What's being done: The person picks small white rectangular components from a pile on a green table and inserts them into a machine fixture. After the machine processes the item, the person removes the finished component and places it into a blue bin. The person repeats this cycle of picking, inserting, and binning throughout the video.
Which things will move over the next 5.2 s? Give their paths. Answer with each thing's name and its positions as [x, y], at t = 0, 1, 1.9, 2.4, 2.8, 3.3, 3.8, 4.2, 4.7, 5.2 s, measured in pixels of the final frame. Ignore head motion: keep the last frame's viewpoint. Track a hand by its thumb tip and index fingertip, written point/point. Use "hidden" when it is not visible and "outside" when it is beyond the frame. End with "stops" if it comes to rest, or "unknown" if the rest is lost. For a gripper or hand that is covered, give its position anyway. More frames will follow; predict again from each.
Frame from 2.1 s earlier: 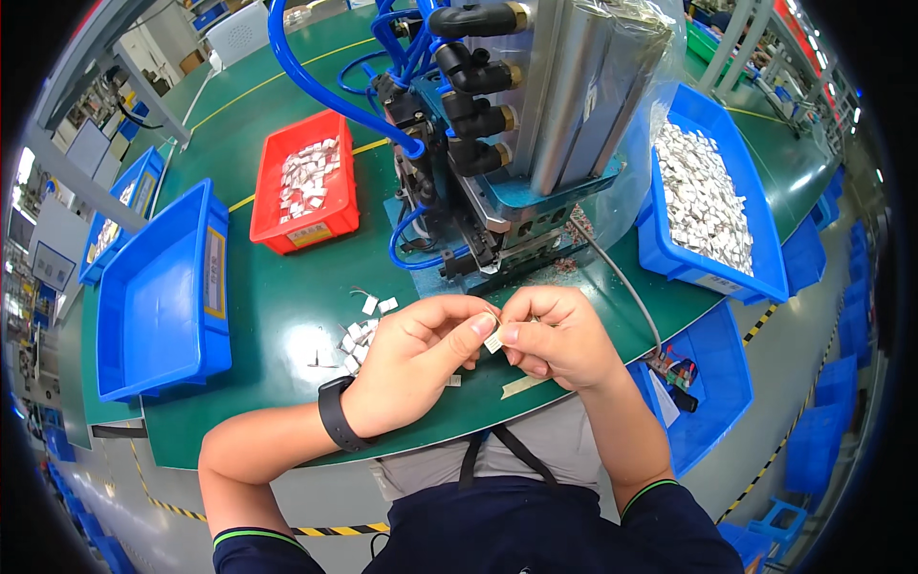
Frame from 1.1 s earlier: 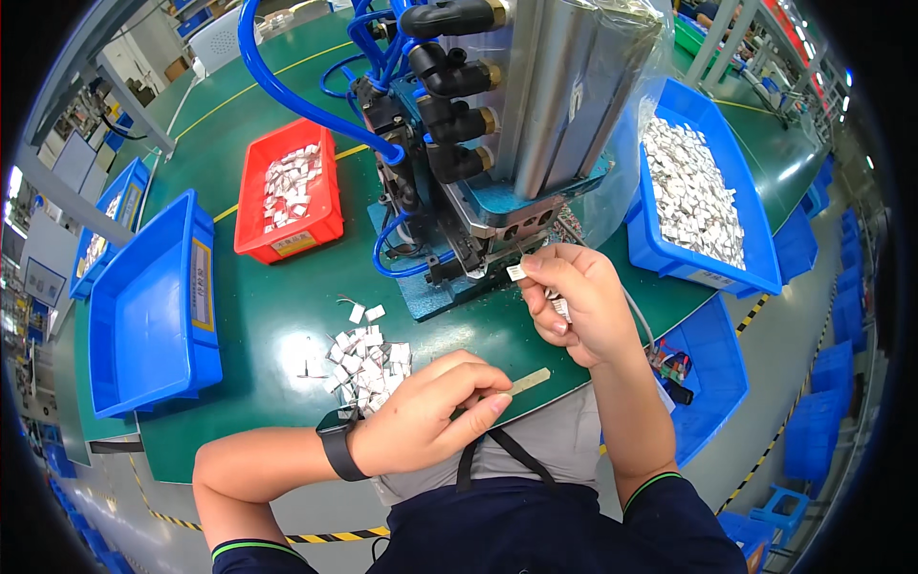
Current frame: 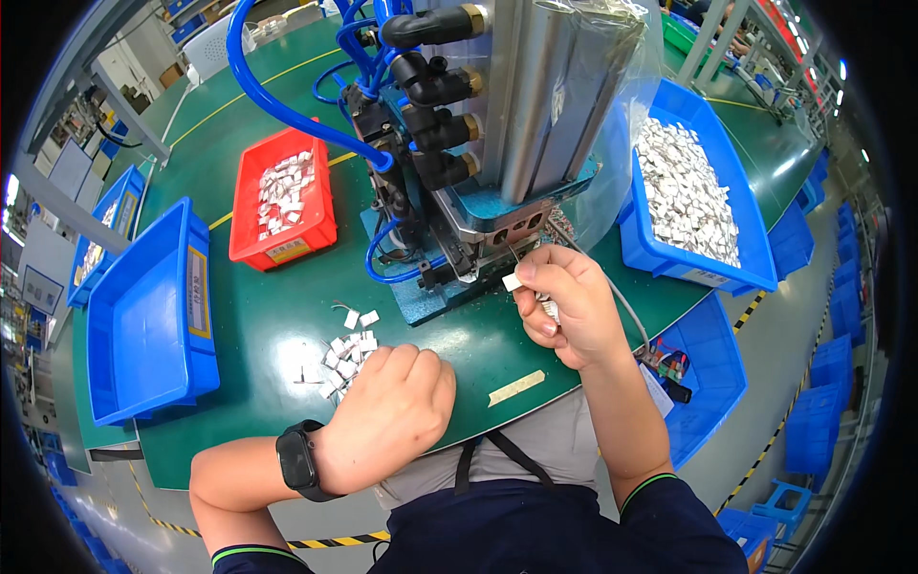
small white component with wire leads: hidden [475, 340] [509, 272] [505, 273] [521, 288] [527, 292] [535, 295] hidden hidden hidden
small white component with wire leads: hidden hidden hidden hidden hidden hidden [455, 338] [469, 344] [483, 363] [518, 276]
bunch of small white components: [549, 307] [514, 324] [548, 307] [544, 306] [549, 315] [551, 317] [553, 318] [552, 333] [525, 372] [550, 310]
left hand: [422, 406]/[432, 377] [459, 343]/[451, 317] [489, 403]/[488, 385] [485, 407]/[489, 387] [391, 393]/[406, 350] [380, 379]/[403, 336] [451, 344]/[444, 322] [460, 343]/[455, 318] [459, 342]/[445, 315] [487, 402]/[475, 390]
right hand: [523, 266]/[523, 276] [470, 333]/[480, 341] [518, 265]/[524, 282] [517, 263]/[521, 280] [529, 277]/[527, 287] [534, 281]/[531, 288] [540, 287]/[546, 298] [526, 305]/[538, 309] [477, 356]/[487, 364] [527, 263]/[530, 286]

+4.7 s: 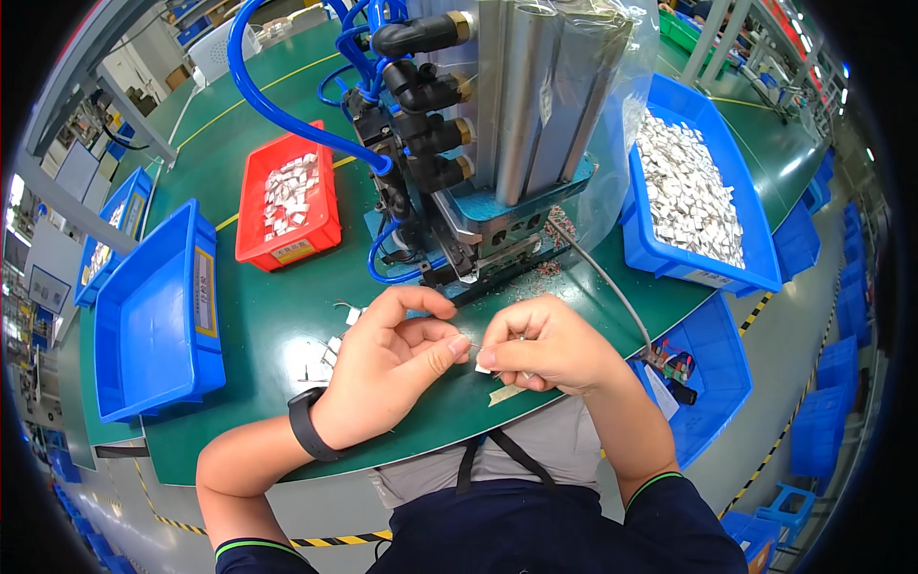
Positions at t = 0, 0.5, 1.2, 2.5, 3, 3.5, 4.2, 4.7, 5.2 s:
small white component with wire leads: [483, 363] [519, 277] [505, 277] hidden hidden hidden hidden hidden hidden
bunch of small white components: [525, 373] [550, 311] [537, 312] hidden hidden hidden hidden hidden hidden
small white component with wire leads: hidden hidden hidden hidden [459, 355] [464, 352] [472, 345] [479, 338] [469, 342]
left hand: [459, 343]/[446, 316] [488, 402]/[475, 390] [489, 403]/[479, 392] [394, 423]/[353, 329] [424, 395]/[422, 351] [442, 407]/[441, 360] [447, 353]/[456, 342] [442, 338]/[436, 323] [445, 347]/[432, 328]
right hand: [478, 357]/[487, 364] [527, 265]/[531, 288] [515, 264]/[519, 288] [735, 166]/[745, 157] [482, 382]/[482, 354] [484, 360]/[475, 342] [475, 343]/[472, 329] [485, 336]/[482, 315] [472, 354]/[476, 344]

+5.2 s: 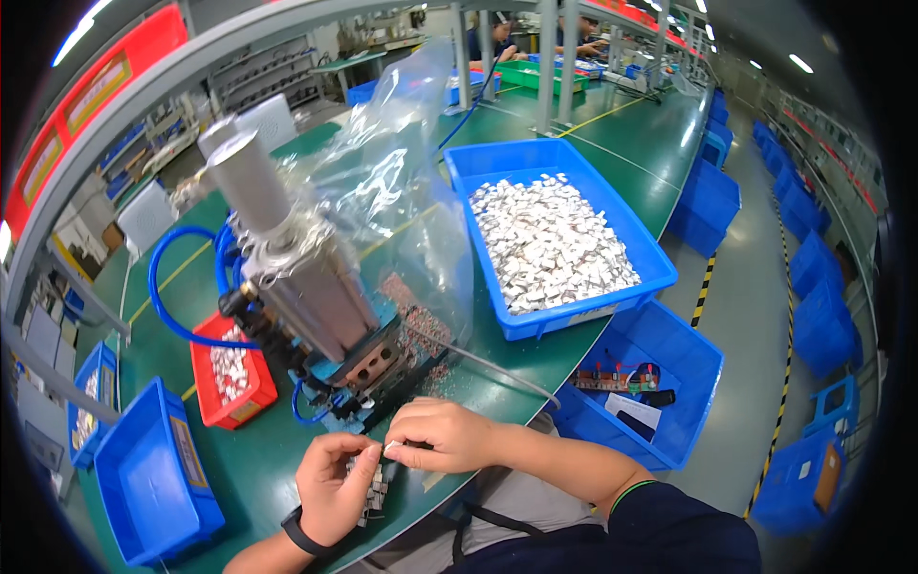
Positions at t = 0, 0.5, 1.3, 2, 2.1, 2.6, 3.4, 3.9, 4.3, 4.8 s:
small white component with wire leads: [390, 446] [418, 385] [419, 369] [416, 382] [415, 384] [428, 390] [450, 401] [447, 398] [444, 408] [446, 411]
small white component with wire leads: hidden hidden hidden hidden [376, 447] [391, 427] [417, 378] [417, 376] [413, 384] [413, 387]
left hand: [373, 455]/[359, 443] [410, 484]/[416, 464] [373, 488]/[370, 458] [367, 461]/[371, 440] [372, 449]/[360, 436] [368, 432]/[355, 417] [429, 499]/[429, 478] [427, 500]/[433, 476] stops
right hand: [395, 455]/[398, 446] [416, 379]/[427, 393] [419, 367]/[427, 381] [417, 382]/[415, 384] [415, 390]/[413, 388] [388, 425]/[395, 429] [416, 371]/[433, 382] [415, 367]/[428, 378] [417, 382]/[417, 385] [419, 386]/[414, 386]

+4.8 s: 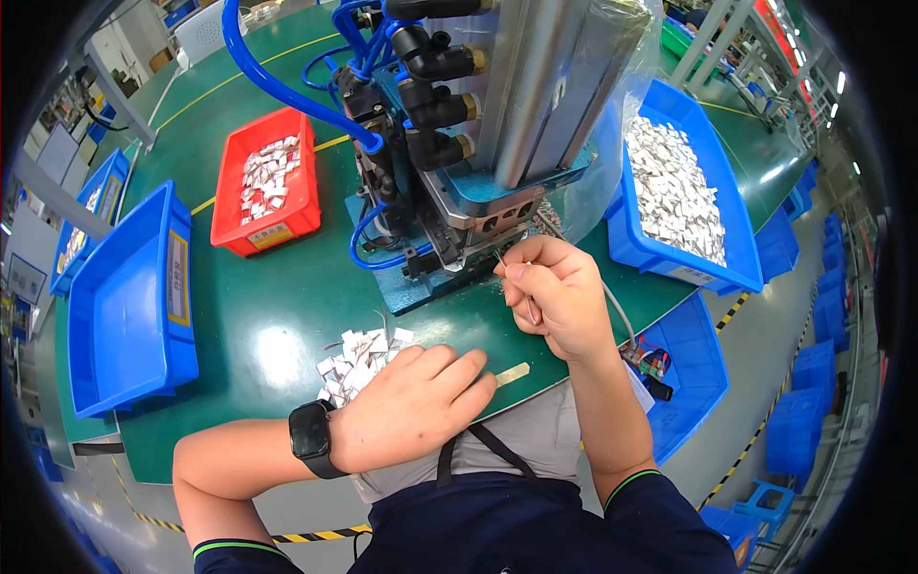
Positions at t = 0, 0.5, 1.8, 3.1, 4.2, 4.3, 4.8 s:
small white component with wire leads: [505, 268] [549, 277] [623, 261] [503, 290] [507, 265] [508, 281] [547, 308]
left hand: [459, 410]/[486, 381] [430, 397]/[447, 366] [453, 371]/[459, 352] [477, 371]/[482, 358] [481, 388]/[479, 379] [479, 388]/[477, 380] [474, 392]/[471, 386]
right hand: [514, 268]/[506, 267] [554, 269]/[554, 276] [628, 266]/[621, 266] [510, 281]/[508, 304] [515, 257]/[516, 274] [517, 272]/[519, 287] [553, 299]/[552, 309]

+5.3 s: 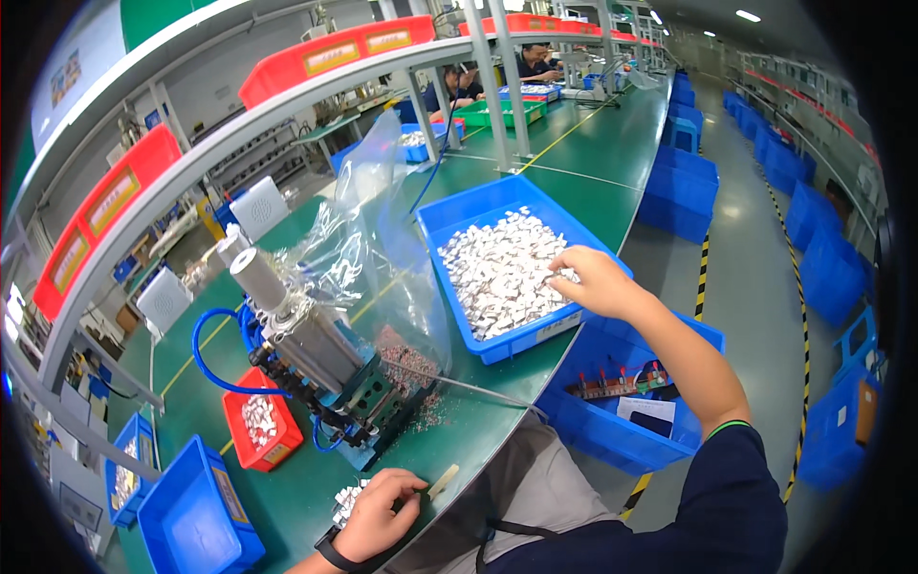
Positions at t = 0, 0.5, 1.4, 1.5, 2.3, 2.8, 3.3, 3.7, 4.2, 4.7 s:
left hand: [419, 499]/[421, 487] [351, 545]/[348, 529] [337, 533]/[334, 520] [339, 530]/[335, 517] [345, 532]/[339, 528] stops
right hand: [554, 283]/[556, 270] [616, 317]/[613, 307] [505, 414]/[486, 427] [480, 427]/[462, 439] [400, 534]/[382, 541] [396, 553]/[378, 562] [385, 555]/[368, 564] [385, 554]/[365, 562] [386, 558]/[366, 566] [384, 562]/[364, 572]

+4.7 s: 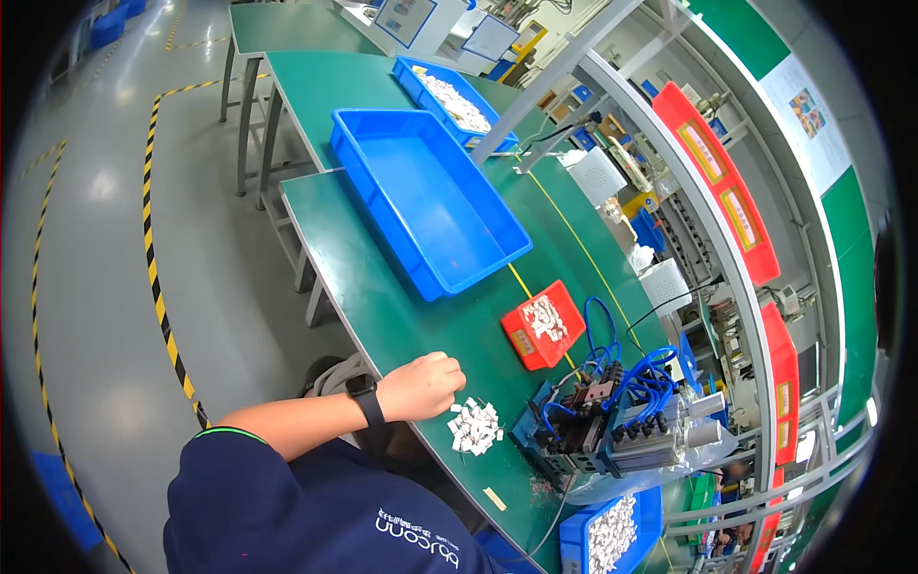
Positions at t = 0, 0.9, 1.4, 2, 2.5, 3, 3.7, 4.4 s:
small white component with wire leads: hidden hidden hidden hidden hidden hidden [515, 440] [518, 460]
left hand: [447, 391]/[453, 390] [462, 463]/[508, 436] [478, 451]/[500, 444] [476, 449]/[494, 445] [471, 444]/[487, 440] [469, 424]/[491, 418] [479, 428]/[494, 424] [511, 455]/[522, 454]
right hand: [572, 538]/[565, 526] [499, 466]/[512, 460] [501, 460]/[506, 446] [492, 457]/[502, 445] [490, 460]/[493, 455] [476, 410]/[479, 410] [520, 446]/[527, 441] [509, 461]/[530, 464]

